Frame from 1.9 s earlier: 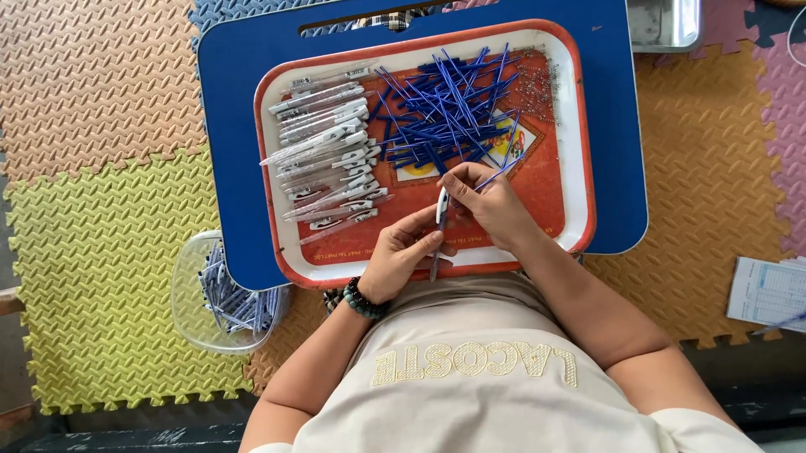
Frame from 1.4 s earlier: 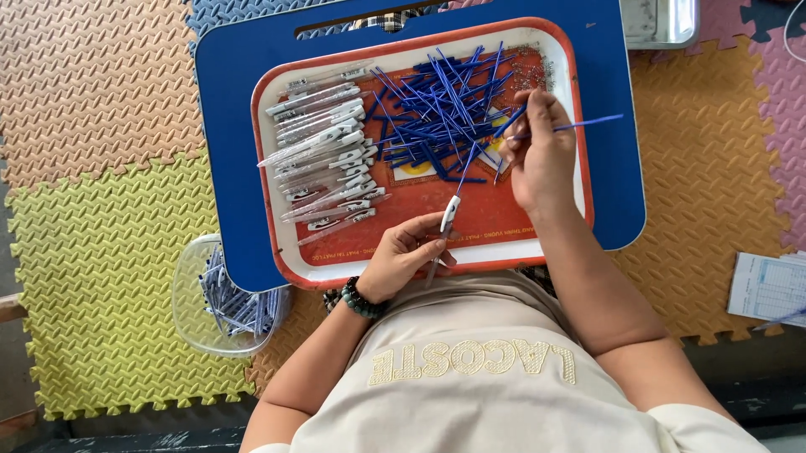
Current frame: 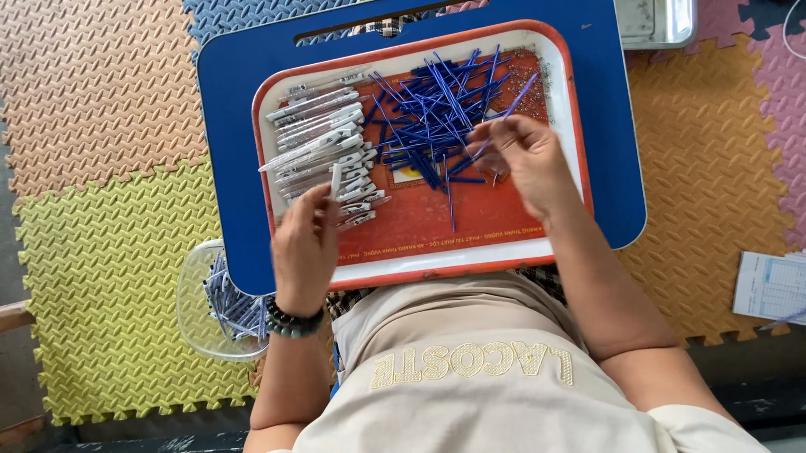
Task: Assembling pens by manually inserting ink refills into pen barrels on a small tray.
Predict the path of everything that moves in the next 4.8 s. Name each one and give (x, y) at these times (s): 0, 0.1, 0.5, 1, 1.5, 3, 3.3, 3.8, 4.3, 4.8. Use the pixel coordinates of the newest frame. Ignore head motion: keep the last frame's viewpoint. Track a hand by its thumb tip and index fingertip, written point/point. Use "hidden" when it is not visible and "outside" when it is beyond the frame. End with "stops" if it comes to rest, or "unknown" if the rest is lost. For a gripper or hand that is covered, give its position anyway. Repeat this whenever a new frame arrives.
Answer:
clear pen barrel with white clip: (334, 193) (327, 195) (313, 201) (313, 201) (313, 201) hidden hidden hidden hidden hidden
clear pen barrel with white clip: hidden hidden hidden hidden hidden (417, 216) (417, 213) (429, 223) stops
blue ink refill: (509, 112) (531, 99) (565, 85) hidden hidden (450, 198) (445, 226) (475, 149) (478, 133) (494, 130)
left hand: (335, 203)/(330, 183) (318, 200)/(323, 189) (206, 210)/(194, 196) (234, 277)/(230, 270) (202, 275)/(215, 289) (423, 226)/(406, 188) (421, 224)/(402, 187) (429, 231)/(421, 196) (431, 233)/(426, 198) (430, 235)/(428, 200)
right hand: (499, 119)/(485, 126) (517, 105)/(511, 109) (551, 89)/(541, 85) (470, 171)/(466, 168) (439, 181)/(439, 177) (419, 206)/(423, 201) (418, 210)/(416, 209) (429, 169)/(429, 175) (434, 151)/(438, 151) (441, 144)/(440, 135)

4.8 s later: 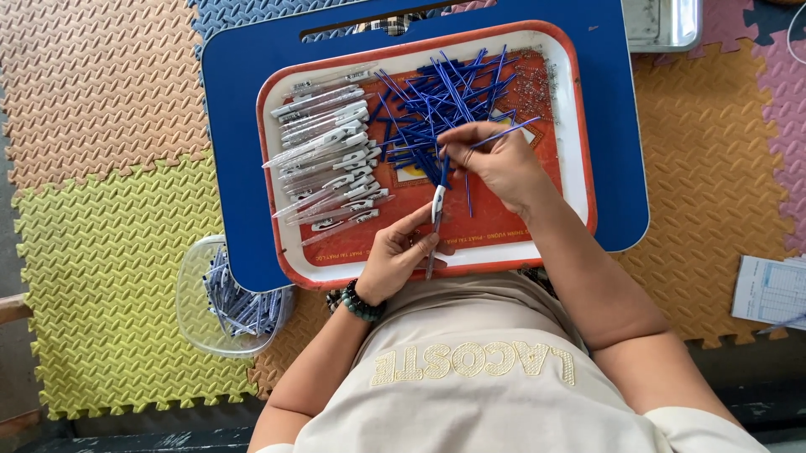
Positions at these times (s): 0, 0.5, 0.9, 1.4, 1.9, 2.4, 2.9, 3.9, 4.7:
clear pen barrel with white clip: (435, 229) (429, 233) (421, 242) (409, 247) (401, 196) (409, 137) (316, 89) hidden hidden
blue ink refill: (500, 135) hidden hidden hidden (537, 97) (558, 92) (597, 65) (587, 67) (584, 65)
dark blue pen plunger: (445, 170) (476, 253) stops
left hand: (433, 237)/(432, 202) (429, 234)/(429, 204) (418, 224)/(425, 207) (408, 226)/(418, 212) (403, 192)/(397, 151) (422, 170)/(410, 142) (281, 117)/(288, 100) (179, 218)/(153, 206) (249, 305)/(247, 303)
right hand: (447, 147)/(446, 138) (455, 144)/(481, 83) (437, 190)/(417, 197) (450, 179)/(429, 174) (512, 123)/(511, 104) (545, 101)/(540, 101) (569, 74)/(567, 70) (556, 77)/(559, 79) (557, 78)/(558, 78)

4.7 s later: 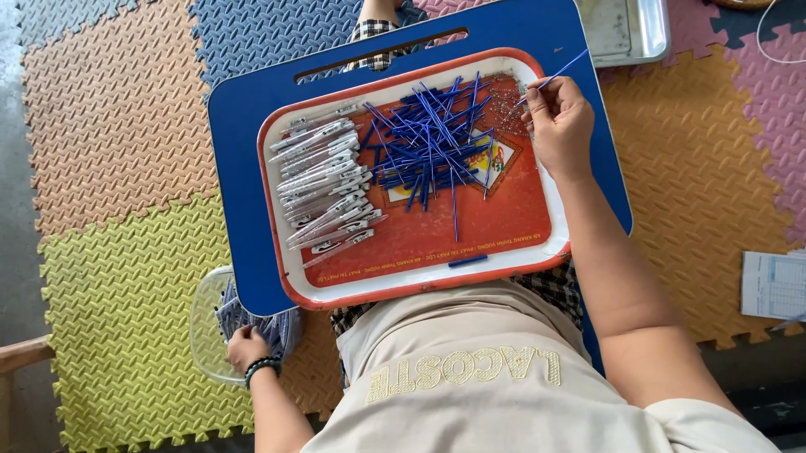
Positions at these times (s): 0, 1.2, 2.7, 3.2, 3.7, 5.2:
clear pen barrel with white clip: hidden (304, 224) (410, 228) stops
blue ink refill: (552, 78) hidden (431, 185) (435, 190) (434, 217) (433, 232)
left hand: (252, 327)/(250, 326) (299, 224)/(303, 211) (401, 225)/(400, 200) stops
right hand: (528, 91)/(529, 92) (406, 162)/(409, 162) (406, 203)/(413, 194) (407, 206)/(413, 200) (409, 218)/(412, 212) (406, 221)/(407, 220)

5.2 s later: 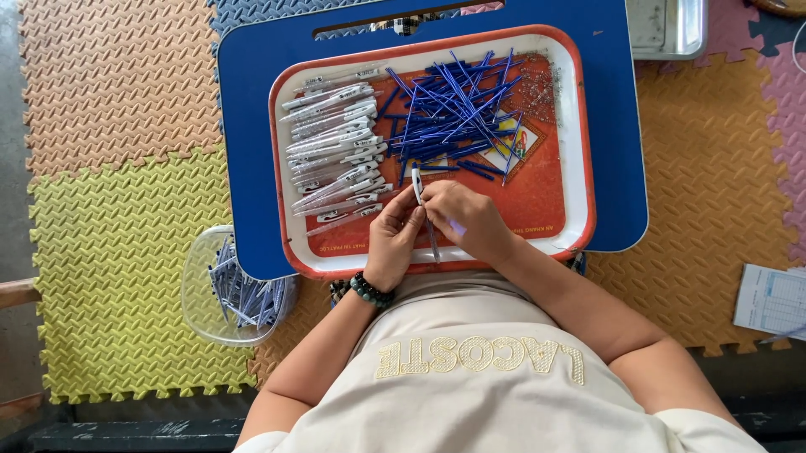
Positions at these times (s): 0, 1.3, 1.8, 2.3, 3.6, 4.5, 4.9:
clear pen barrel with white clip: (426, 214) (426, 222) (423, 218) (422, 219) (408, 235) (379, 215) (379, 212)
blue ink refill: (451, 223) (460, 150) (480, 141) (485, 147) (461, 168) (460, 169) (467, 164)
left hand: (422, 212)/(416, 184) (422, 216)/(422, 189) (420, 219)/(425, 193) (420, 218)/(423, 192) (402, 218)/(411, 204) (387, 217)/(390, 199) (383, 215)/(385, 201)
right hand: (423, 209)/(426, 207) (430, 168)/(428, 171) (433, 156)/(433, 165) (433, 165)/(439, 167) (424, 176)/(428, 191) (425, 191)/(426, 190) (433, 173)/(423, 170)

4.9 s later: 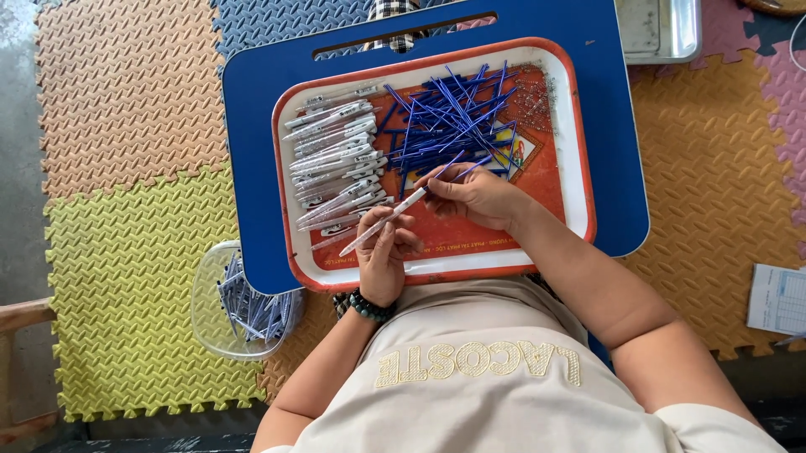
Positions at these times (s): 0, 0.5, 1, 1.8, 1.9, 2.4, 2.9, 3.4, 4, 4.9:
clear pen barrel with white clip: (383, 221) (378, 219) (380, 224) (322, 185) (324, 182) (326, 184) (326, 184) hidden hidden hidden
clear pen barrel with white clip: hidden hidden hidden hidden hidden hidden hidden (141, 271) (414, 204) (423, 213)
blue ink refill: (466, 172) (481, 162) (465, 177) (583, 105) (583, 101) (559, 138) (500, 156) (443, 173) (473, 177) (459, 196)
blue ink refill: (436, 177) (441, 166) (433, 186) (574, 65) (571, 61) (547, 155) (435, 218) hidden hidden hidden
left hand: (386, 224)/(387, 210) (380, 221)/(386, 208) (383, 228)/(387, 203) (312, 191)/(327, 189) (312, 195)/(330, 189) (230, 264)/(231, 261) (279, 295)/(270, 293) (134, 272)/(131, 261) (412, 205)/(407, 178) (419, 215)/(415, 190)
right hand: (433, 181)/(423, 180) (444, 159)/(436, 165) (429, 194)/(421, 195) (557, 94)/(559, 81) (549, 91)/(556, 86) (539, 132)/(540, 156) (475, 201)/(467, 189) (439, 196)/(434, 188) (438, 189)/(443, 178) (427, 204)/(433, 198)

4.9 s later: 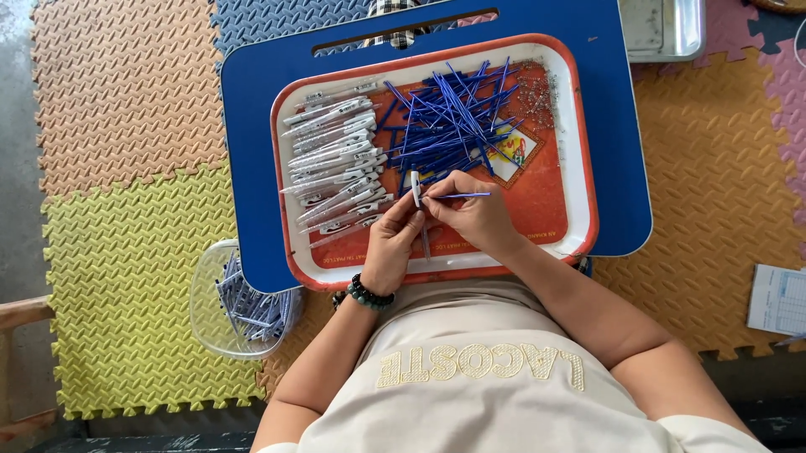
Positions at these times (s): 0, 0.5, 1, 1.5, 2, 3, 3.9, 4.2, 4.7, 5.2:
clear pen barrel with white clip: (421, 213) (420, 214) (437, 225) (420, 223) (405, 241) (399, 246) (400, 240) (321, 133) hidden hidden
blue ink refill: (457, 196) (473, 185) (507, 135) (494, 144) (475, 163) (474, 163) (583, 111) (576, 127) (509, 167) (487, 204)
blue ink refill: hidden hidden hidden hidden (431, 201) (442, 185) (582, 78) (540, 132) (472, 217) (472, 217)
left hand: (417, 215)/(413, 190) (417, 213)/(414, 189) (433, 223)/(437, 197) (412, 216)/(416, 192) (401, 225)/(410, 216) (398, 226)/(404, 222) (405, 229)/(420, 195) (308, 148)/(314, 133) (174, 216)/(148, 198) (257, 306)/(249, 302)
right hand: (424, 205)/(431, 198) (440, 191)/(438, 178) (463, 130)/(460, 137) (455, 139)/(442, 152) (439, 168)/(432, 185) (442, 171)/(433, 178) (558, 87)/(548, 89) (548, 118)/(546, 131) (485, 165)/(480, 154) (464, 200)/(463, 196)

